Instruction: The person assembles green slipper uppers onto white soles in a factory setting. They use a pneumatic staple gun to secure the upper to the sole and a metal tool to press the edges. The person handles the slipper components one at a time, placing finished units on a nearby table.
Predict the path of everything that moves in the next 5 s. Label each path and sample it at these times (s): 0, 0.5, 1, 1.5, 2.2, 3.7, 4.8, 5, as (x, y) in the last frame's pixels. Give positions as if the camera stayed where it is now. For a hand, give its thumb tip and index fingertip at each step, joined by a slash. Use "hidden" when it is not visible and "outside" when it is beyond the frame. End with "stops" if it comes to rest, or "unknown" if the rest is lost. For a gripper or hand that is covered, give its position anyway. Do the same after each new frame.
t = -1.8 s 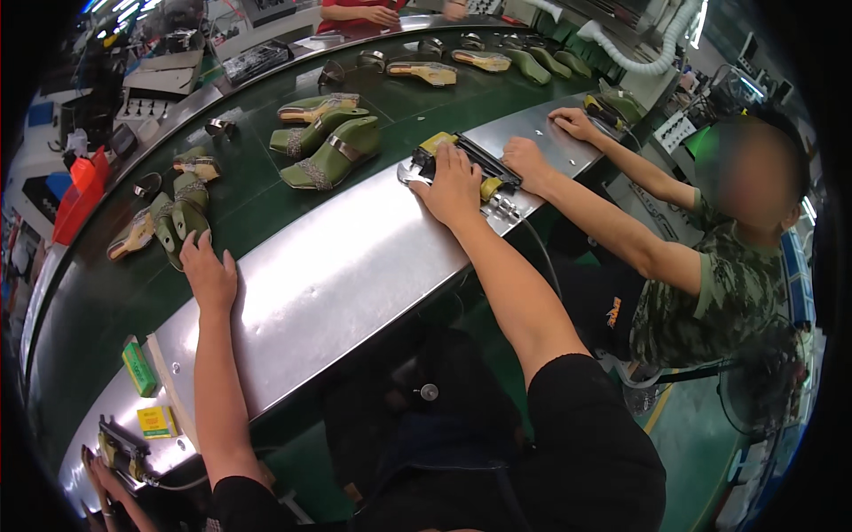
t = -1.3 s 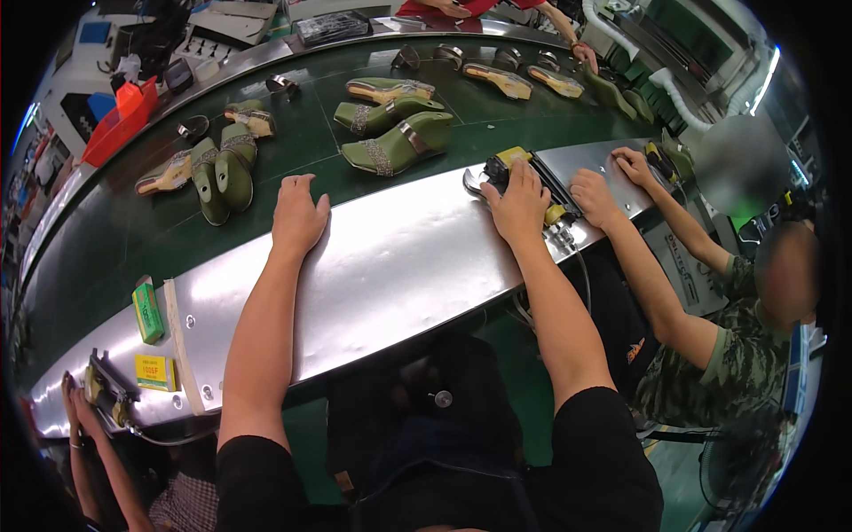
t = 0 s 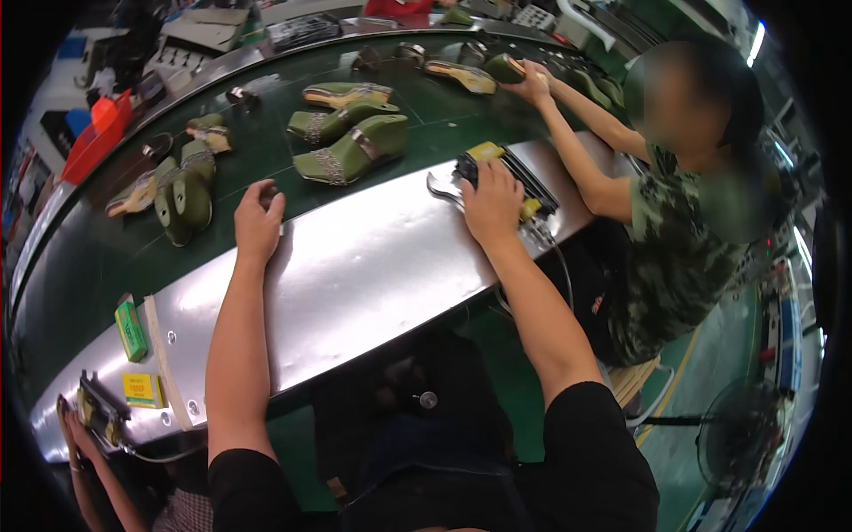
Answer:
green shoe last with insole and glitter band: (347, 94) (347, 94) (346, 94) (301, 73) (331, 185) (349, 227) (370, 227) (370, 227)
shiny metallic heel strap: (366, 60) (366, 60) (366, 60) (366, 60) (366, 60) (366, 60) (417, 145) (413, 208)
left hand: (280, 195)/(273, 182) (290, 193)/(281, 180) (299, 195)/(288, 182) (292, 178)/(275, 170) (342, 226)/(302, 162) (308, 185)/(313, 179) (282, 145)/(292, 140) (347, 135)/(366, 124)
right hand: (464, 182)/(483, 160) (393, 81)/(412, 76) (373, 100)/(388, 94) (366, 52)/(361, 60) (362, 216)/(339, 191) (366, 85)/(362, 75) (388, 101)/(386, 95) (370, 165)/(364, 149)

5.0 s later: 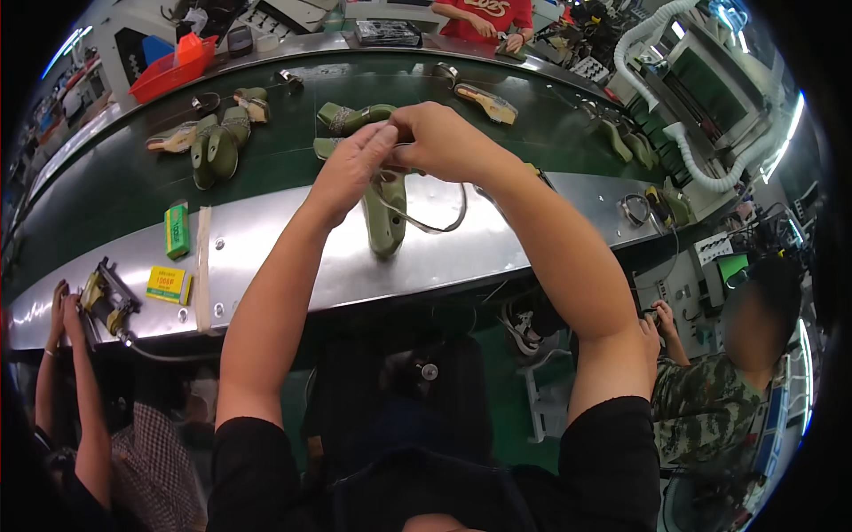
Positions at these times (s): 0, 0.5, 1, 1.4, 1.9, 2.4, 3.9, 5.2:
green shoe last with insole and glitter band: (385, 213) (385, 213) (385, 213) (385, 213) (385, 197) (390, 201) (411, 398) (421, 394)
shiny metallic heel strap: (419, 193) (359, 236) (399, 235) (396, 220) (396, 208) (400, 218) (416, 354) (428, 352)
left hand: (384, 132)/(398, 127) (306, 205)/(347, 188) (360, 214)/(387, 211) (373, 207)/(377, 186) (396, 190)/(401, 177) (397, 192)/(400, 175) (404, 359)/(409, 367) (420, 355)/(425, 344)
right hand: (395, 155)/(393, 144) (378, 231)/(386, 203) (435, 197)/(418, 202) (432, 193)/(417, 196) (401, 223)/(403, 206) (379, 248)/(409, 212) (431, 365)/(425, 361) (435, 359)/(440, 348)

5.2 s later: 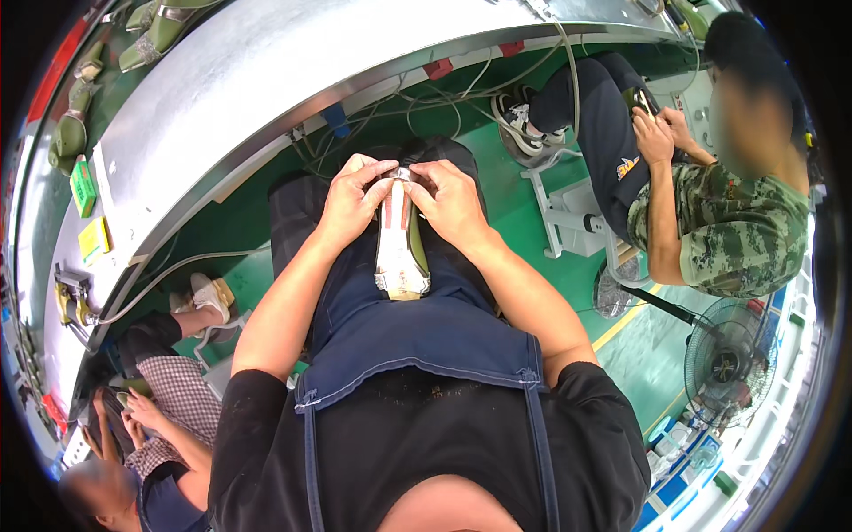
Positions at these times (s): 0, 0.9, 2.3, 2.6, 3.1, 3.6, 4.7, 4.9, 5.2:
yellow-handled lasting pliers: outside outside outside outside outside outside (455, 248) stops
left hand: (388, 183)/(393, 165) (401, 180)/(399, 176) (417, 249)/(405, 220) (411, 250)/(401, 223) (409, 250)/(397, 227) (408, 250)/(389, 216) (409, 250)/(396, 212) stops
right hand: (410, 184)/(415, 167) (418, 183)/(421, 183) (400, 233)/(405, 225) (394, 237)/(398, 230) (408, 233)/(442, 229) outside (487, 250)/(483, 235) stops

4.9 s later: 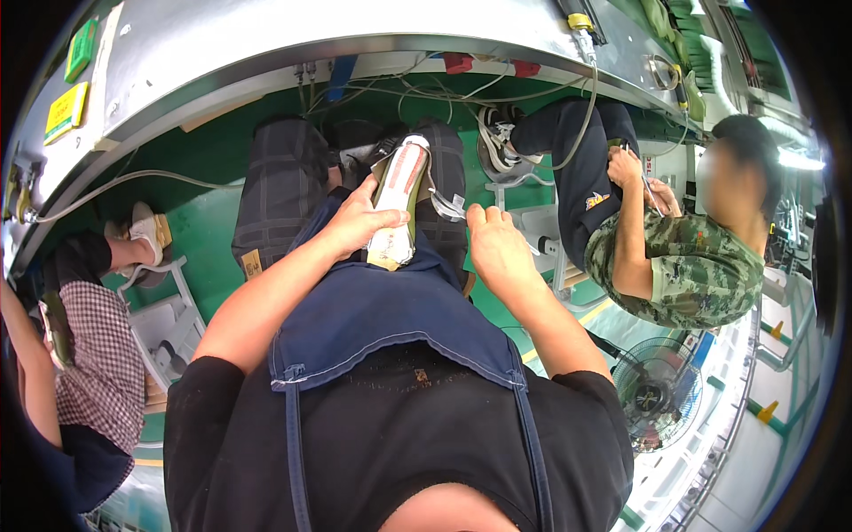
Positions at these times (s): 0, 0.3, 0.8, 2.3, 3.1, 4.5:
yellow-handled lasting pliers: (469, 217) (467, 218) (481, 197) (484, 191) (467, 188) (453, 200)
left hand: (402, 216)/(387, 180) (404, 217)/(393, 178) (407, 216)/(395, 172) (411, 216)/(399, 168) (411, 216)/(398, 168) (413, 180)/(391, 192)
right hand: (481, 233)/(480, 219) (480, 235)/(480, 223) (482, 208)/(491, 204) (500, 200)/(504, 201) (470, 201)/(478, 192) (454, 215)/(454, 196)

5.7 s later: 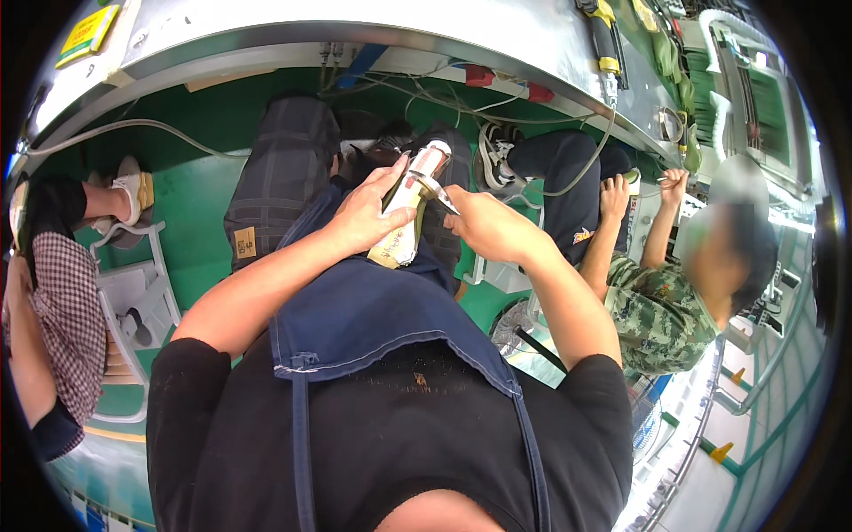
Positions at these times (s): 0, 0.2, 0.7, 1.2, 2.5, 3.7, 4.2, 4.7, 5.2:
green shoe last with insole and glitter band: (409, 205) (408, 204) (407, 207) (406, 206) (400, 205) (396, 213) (389, 217) (383, 223) (382, 220)
shiny metallic heel strap: (437, 149) (436, 149) (436, 153) (436, 154) (425, 157) (420, 163) (414, 164) (413, 165) (407, 168)
yellow and black pneumatic staple gun: (603, 37) (603, 37) (603, 37) (603, 37) (603, 37) (542, 163) (451, 236) (441, 221) (543, 123)
left hand: (411, 215)/(404, 157) (411, 215)/(404, 157) (404, 206)/(406, 158) (429, 133)/(450, 148) (405, 181)/(403, 201) (397, 196)/(394, 185) (392, 200)/(394, 182) (396, 215)/(390, 183) (388, 232)/(386, 193)
right hand: (457, 218)/(451, 201) (456, 212)/(456, 198) (448, 219)/(450, 206) (455, 220)/(455, 209) (462, 233)/(459, 220) (538, 196)/(539, 172) (459, 279)/(462, 258) (450, 266)/(453, 248) (514, 166)/(527, 132)

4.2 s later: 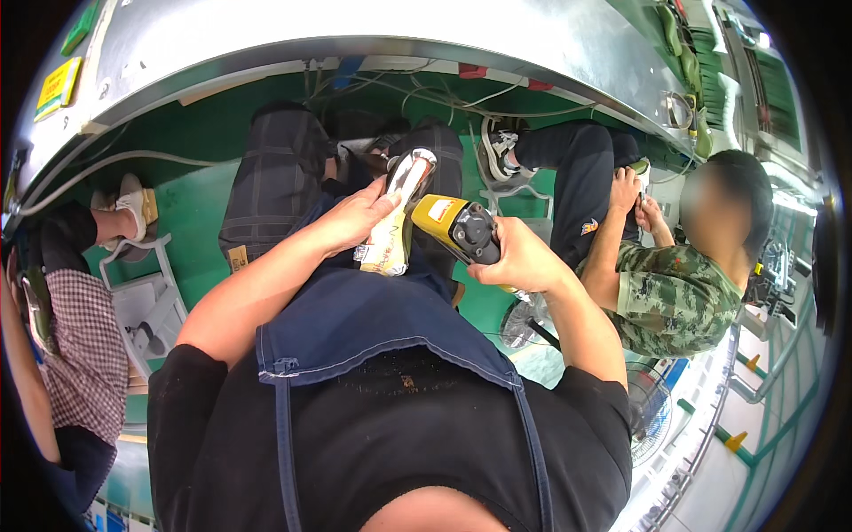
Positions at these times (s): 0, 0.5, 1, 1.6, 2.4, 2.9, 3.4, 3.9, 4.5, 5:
green shoe last with insole and glitter band: (397, 213) (391, 219) (389, 216) (393, 210) (455, 149) (472, 177) (463, 190) (456, 199) (455, 185) (503, 120)
shiny metallic heel strap: (419, 157) (418, 157) (412, 161) (415, 161) (450, 207) (467, 238) (468, 181) (465, 179) (457, 173) (506, 182)
yellow and black pneumatic staple gun: (462, 229) (451, 214) (549, 108) (576, 31) stops
left hand: (399, 194)/(400, 177) (403, 209)/(396, 178) (396, 228)/(393, 189) (413, 204)/(408, 192) (458, 191)/(457, 79) (466, 218)/(489, 102) (460, 229)/(458, 143) (466, 230)/(451, 162) (466, 173)/(458, 169) (455, 59)/(458, 63)
right hand: (473, 272)/(475, 250) (462, 258)/(464, 239) (523, 144)/(534, 111) outside (469, 219)/(500, 190) (476, 246)/(505, 230) (500, 193)/(500, 167) (473, 207)/(481, 134) (435, 221)/(483, 117) (489, 130)/(564, 56)

